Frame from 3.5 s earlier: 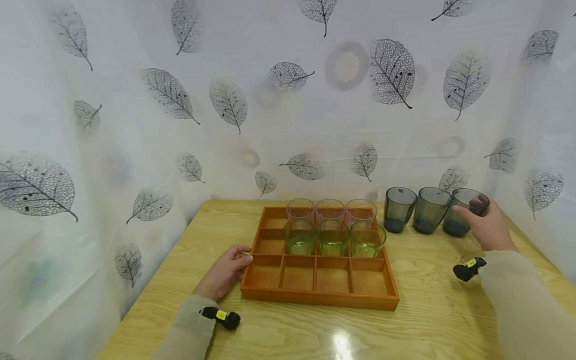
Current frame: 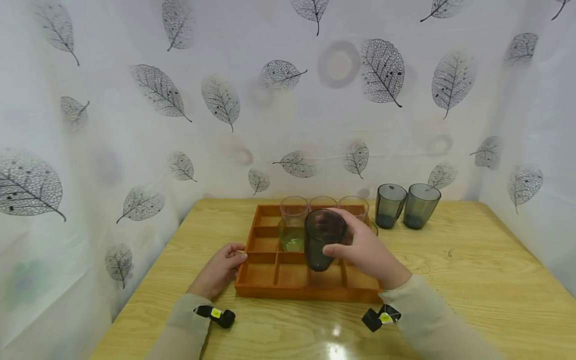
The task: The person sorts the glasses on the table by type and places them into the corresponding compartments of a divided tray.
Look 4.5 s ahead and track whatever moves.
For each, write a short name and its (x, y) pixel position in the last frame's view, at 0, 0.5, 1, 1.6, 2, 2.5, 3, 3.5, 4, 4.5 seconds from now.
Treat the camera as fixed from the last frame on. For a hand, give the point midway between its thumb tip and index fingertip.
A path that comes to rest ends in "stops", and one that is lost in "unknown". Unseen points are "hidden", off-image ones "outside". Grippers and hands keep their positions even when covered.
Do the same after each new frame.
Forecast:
dark gray glass: (323, 239) (297, 250) (293, 258) (290, 260) stops
right hand: (322, 228) (294, 238) (288, 250) (286, 253) (286, 254) (288, 249) (304, 231) (336, 210) (371, 197) (409, 184)

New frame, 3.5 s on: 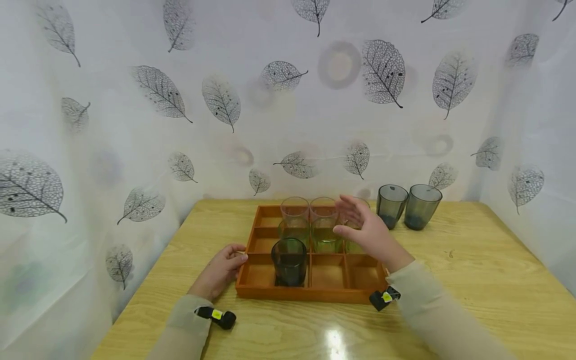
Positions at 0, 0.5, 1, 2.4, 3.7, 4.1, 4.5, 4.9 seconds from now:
dark gray glass: (421, 207) (421, 207) (421, 207) (420, 207) (422, 213) (421, 214) (416, 216) (403, 219)
right hand: (336, 211) (372, 198) (410, 184) (426, 193) (427, 198) (424, 199) (419, 201) (404, 205)

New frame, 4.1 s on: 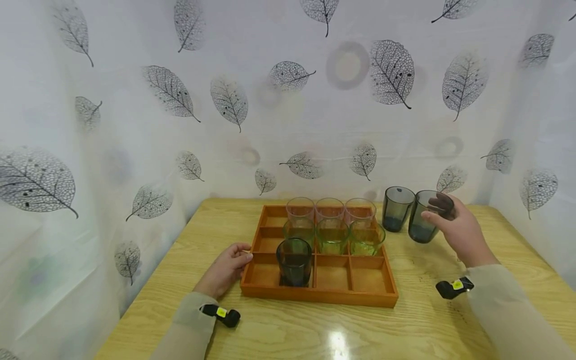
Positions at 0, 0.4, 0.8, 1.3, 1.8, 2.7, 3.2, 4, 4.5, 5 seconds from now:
dark gray glass: (428, 216) (424, 218) (410, 222) (396, 227) (365, 237) (332, 262) stops
right hand: (432, 201) (426, 203) (411, 207) (394, 213) (364, 224) (329, 254) (330, 255) (345, 234) (371, 210) (396, 197)

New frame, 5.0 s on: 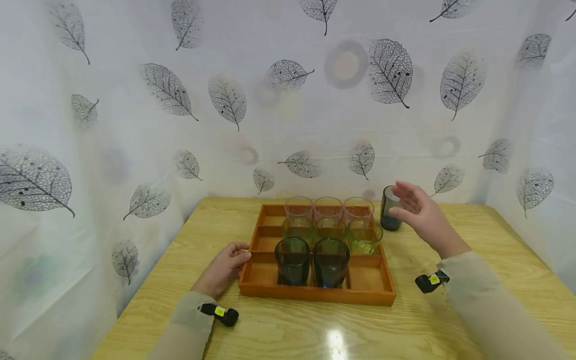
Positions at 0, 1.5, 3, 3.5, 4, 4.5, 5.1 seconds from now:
dark gray glass: (394, 208) (395, 207) (396, 212) (399, 221) (403, 223) (407, 229) (397, 247)
right hand: (394, 196) (403, 192) (399, 201) (401, 209) (404, 212) (406, 218) (395, 238)

